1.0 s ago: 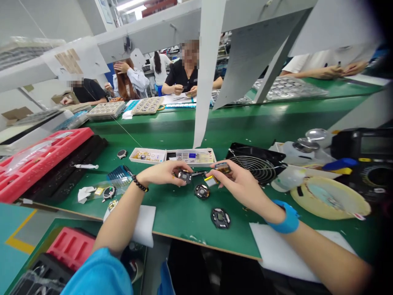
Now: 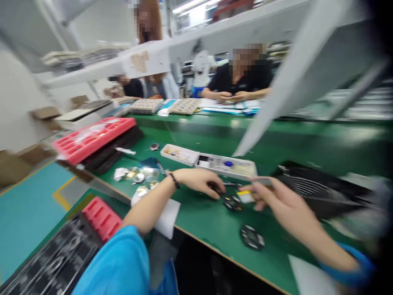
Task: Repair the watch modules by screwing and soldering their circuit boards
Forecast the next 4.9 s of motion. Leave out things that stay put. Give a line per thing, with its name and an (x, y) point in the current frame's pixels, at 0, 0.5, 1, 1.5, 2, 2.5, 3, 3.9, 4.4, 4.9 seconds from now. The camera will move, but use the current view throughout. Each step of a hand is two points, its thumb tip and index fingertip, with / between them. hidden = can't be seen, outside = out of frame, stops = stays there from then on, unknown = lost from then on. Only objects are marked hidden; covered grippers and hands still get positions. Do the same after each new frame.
circuit board with yellow-edged battery: (253, 191) (249, 196) (246, 184) (242, 178) (247, 187) (241, 183) (227, 171) (230, 186) (152, 175) (154, 174)
left hand: (221, 203)/(225, 200) (256, 203)/(246, 194) (251, 196)/(241, 189) (244, 181)/(236, 178) (248, 187)/(251, 186) (249, 184)/(242, 183) (241, 174)/(233, 167) (237, 188)/(238, 187) (157, 172)/(155, 172) (154, 174)/(154, 170)
right hand: (243, 184)/(235, 180) (256, 181)/(239, 180) (257, 183)/(253, 188) (250, 190)/(248, 190) (249, 192)/(251, 187) (247, 192)/(245, 183) (244, 194)/(241, 194) (244, 195)/(239, 195) (242, 198)/(237, 200) (243, 198)/(236, 198)

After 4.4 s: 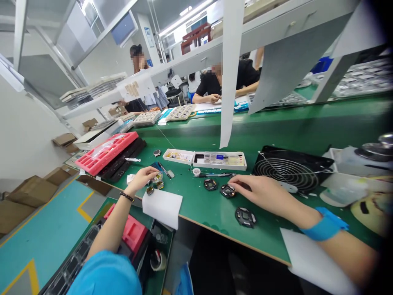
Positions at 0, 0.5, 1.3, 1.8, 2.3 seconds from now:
circuit board with yellow-edged battery: (157, 176) (158, 176) (154, 185) (157, 182) (160, 180)
watch module with silver and yellow battery: (160, 184) (160, 184) (160, 184) (161, 178) (165, 177)
left hand: (160, 172)/(159, 173) (158, 176)/(159, 173) (159, 188)/(158, 178) (165, 185)/(159, 172) (167, 182)/(162, 177)

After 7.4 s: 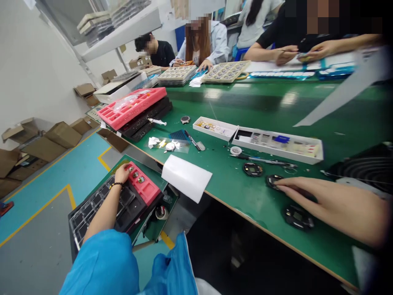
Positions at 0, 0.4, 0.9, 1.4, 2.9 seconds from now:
black compartment tray: (98, 213) (98, 213) (98, 213) (98, 213) (108, 212)
left hand: (136, 169)/(133, 166) (141, 179)/(139, 178) (144, 179)/(139, 180) (139, 178)/(140, 178) (104, 182)/(103, 183)
right hand: (286, 192)/(276, 185) (286, 191)/(278, 185) (292, 189)/(282, 186) (293, 190)/(285, 188) unknown

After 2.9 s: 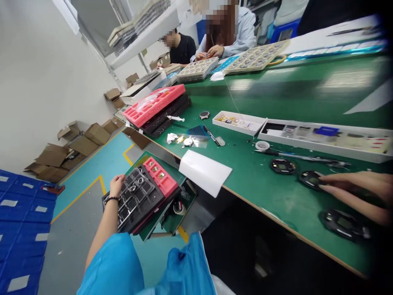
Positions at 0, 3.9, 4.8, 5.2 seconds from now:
black compartment tray: (131, 199) (166, 197) hidden hidden
silver watch case with circuit board: hidden (185, 165) (380, 153) (379, 157)
left hand: (128, 174)/(126, 175) (188, 172)/(191, 159) outside outside

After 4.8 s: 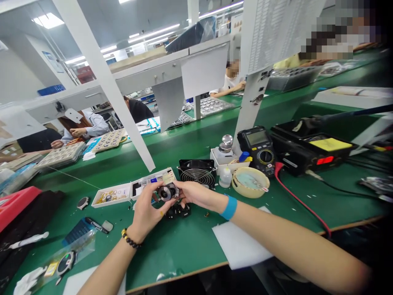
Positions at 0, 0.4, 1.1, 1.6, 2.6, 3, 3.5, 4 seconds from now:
silver watch case with circuit board: (165, 193) (164, 197) (167, 198) (167, 198) (160, 195) (156, 188) stops
left hand: (171, 198)/(164, 183) (171, 200)/(166, 186) (172, 202)/(166, 197) (174, 204)/(166, 196) (169, 200)/(156, 182) (153, 181)/(163, 181) stops
right hand: (171, 181)/(167, 194) (171, 182)/(169, 196) (170, 183)/(169, 200) (169, 184)/(170, 202) (172, 181)/(165, 197) (170, 189)/(161, 187) (168, 207)/(161, 189) (168, 204)/(163, 186)

